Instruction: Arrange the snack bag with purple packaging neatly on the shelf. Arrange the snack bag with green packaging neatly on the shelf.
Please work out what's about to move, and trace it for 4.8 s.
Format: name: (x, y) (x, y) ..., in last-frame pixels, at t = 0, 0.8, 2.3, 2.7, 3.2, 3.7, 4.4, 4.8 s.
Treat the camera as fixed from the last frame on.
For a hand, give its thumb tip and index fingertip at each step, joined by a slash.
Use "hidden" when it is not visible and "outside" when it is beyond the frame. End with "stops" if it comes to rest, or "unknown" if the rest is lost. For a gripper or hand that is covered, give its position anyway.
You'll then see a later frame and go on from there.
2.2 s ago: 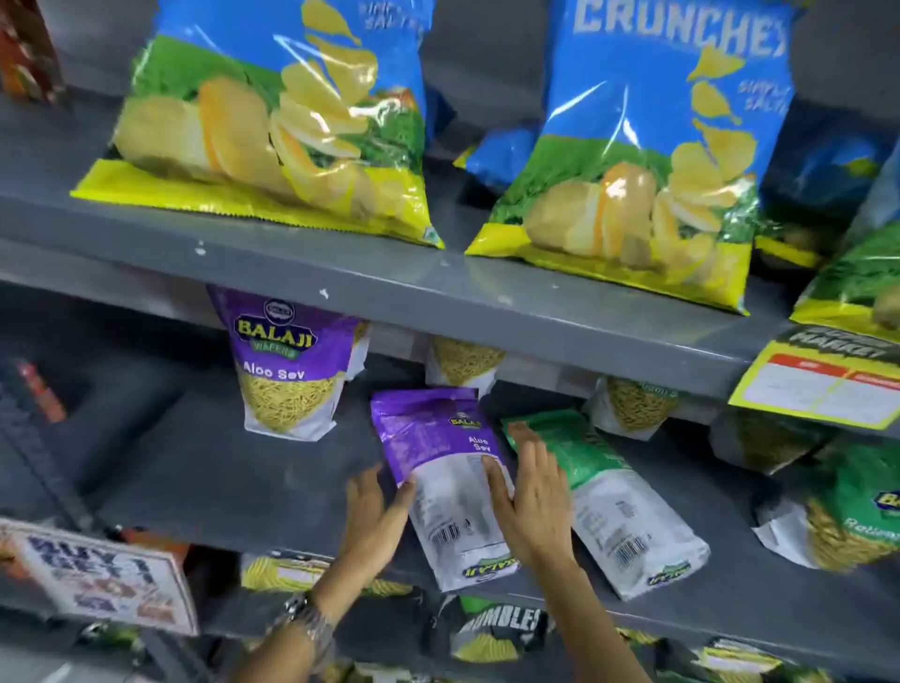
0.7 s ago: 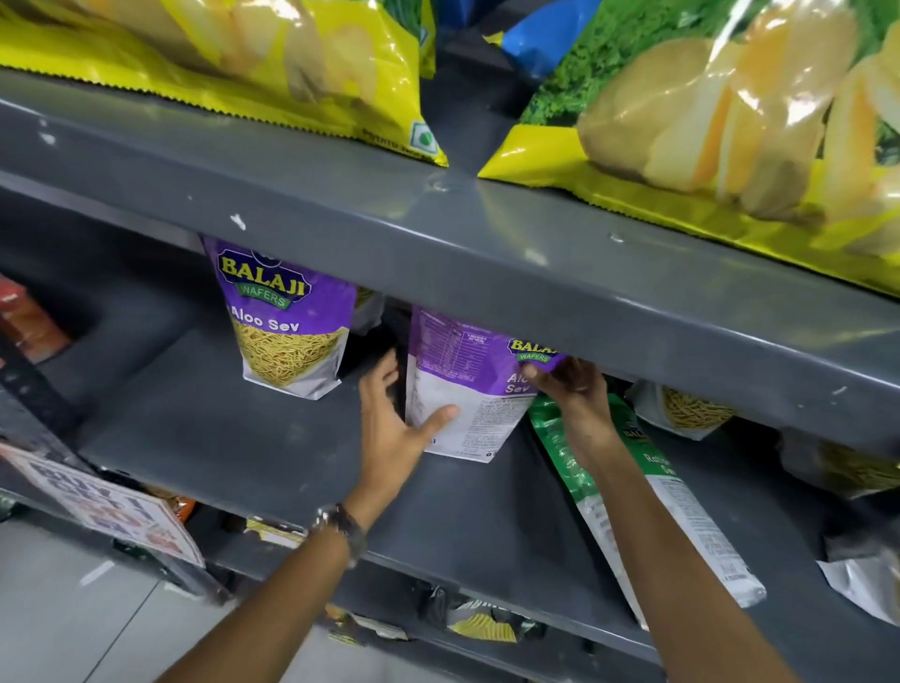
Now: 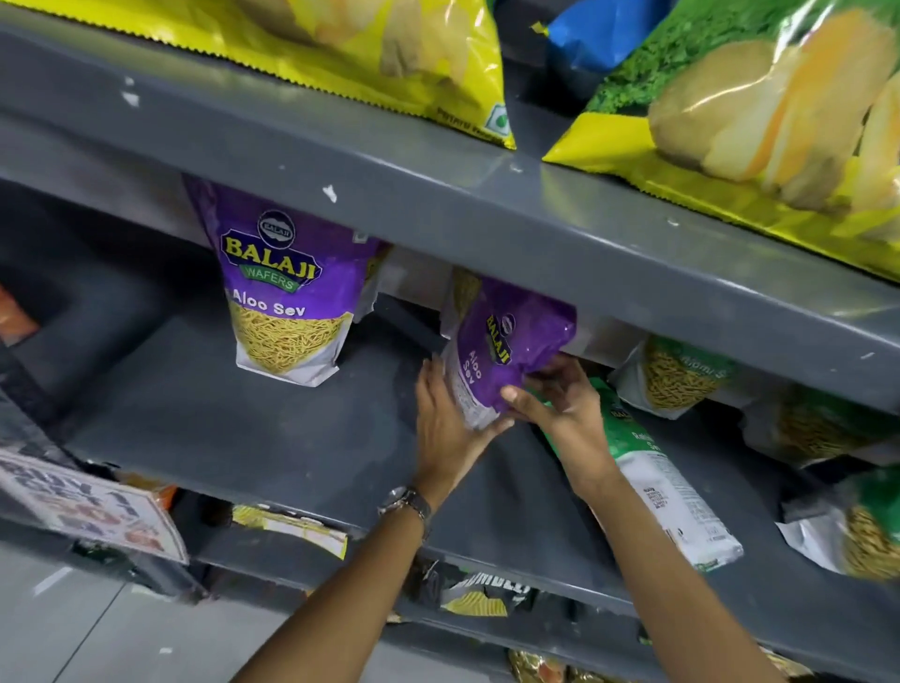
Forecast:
purple Balaji Aloo Sev bag: (503, 349) (481, 343) (494, 359) stops
green Balaji Ratlami Sev bag: (654, 479) (654, 479) (659, 490) (762, 485) (809, 475) (859, 492) (786, 466) (770, 448)
left hand: (523, 422)/(443, 355) (397, 392)/(373, 340) (627, 475)/(598, 464) (707, 483)/(671, 431) (710, 480)/(679, 421) (808, 575)/(718, 467) (724, 498)/(687, 425) (678, 480)/(665, 425)
right hand: (497, 393)/(527, 362) (499, 381)/(526, 364) (666, 473)/(662, 480) (748, 496)/(763, 469) (823, 474)/(809, 435) (810, 495)/(850, 476) (781, 484)/(798, 438) (772, 483)/(779, 439)

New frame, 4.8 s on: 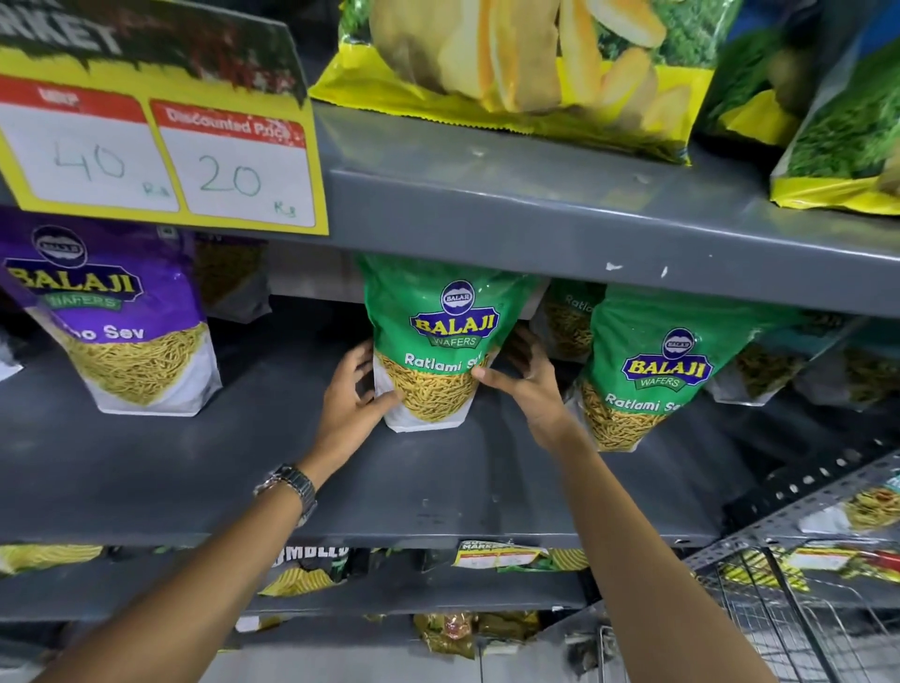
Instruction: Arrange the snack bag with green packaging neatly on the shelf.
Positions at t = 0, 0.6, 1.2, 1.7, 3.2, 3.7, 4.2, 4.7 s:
green Balaji Ratlami Sev bag: (440, 338) (444, 340) (446, 344) (448, 345) (448, 345) (458, 354) (479, 407) (484, 412)
green Balaji Ratlami Sev bag: (661, 366) (661, 366) (661, 366) (649, 382) (698, 448) stops
left hand: (396, 397)/(378, 344) (420, 381)/(389, 343) (422, 395)/(375, 357) (602, 372)/(567, 357) (379, 393)/(351, 373) (386, 380)/(399, 378) (385, 439)/(399, 426) (390, 442)/(387, 418)
right hand: (465, 375)/(500, 333) (464, 377)/(482, 348) (497, 381)/(520, 364) (698, 382)/(691, 377) (508, 402)/(530, 386) (512, 390)/(491, 381) (535, 444)/(507, 438) (542, 464)/(544, 446)

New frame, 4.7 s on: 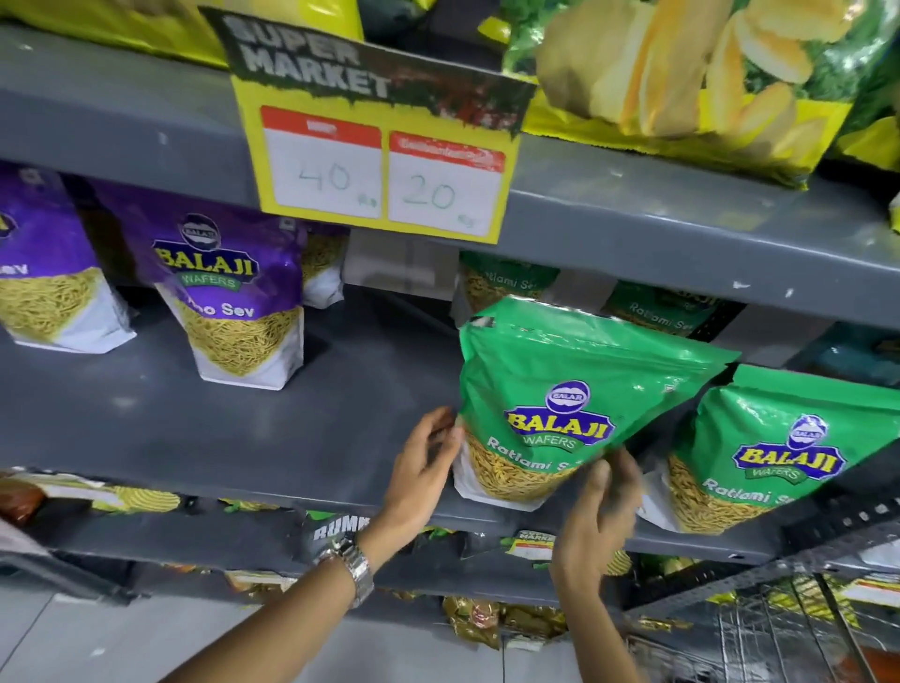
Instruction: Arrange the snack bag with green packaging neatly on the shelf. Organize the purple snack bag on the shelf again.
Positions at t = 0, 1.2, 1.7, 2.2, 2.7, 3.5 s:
purple Balaji Aloo Sev bag: (221, 284) (173, 325) (150, 337) stops
green Balaji Ratlami Sev bag: (555, 408) (386, 444) stops
purple Balaji Aloo Sev bag: (48, 265) (48, 265) (48, 265) (48, 265) (46, 258) outside
left hand: (466, 429)/(461, 406) (125, 376)/(151, 378) (88, 383)/(134, 379) outside outside outside
right hand: (609, 463)/(610, 447) (246, 386)/(240, 387) (231, 399)/(239, 386) (9, 372)/(60, 345) (53, 286)/(60, 281) outside

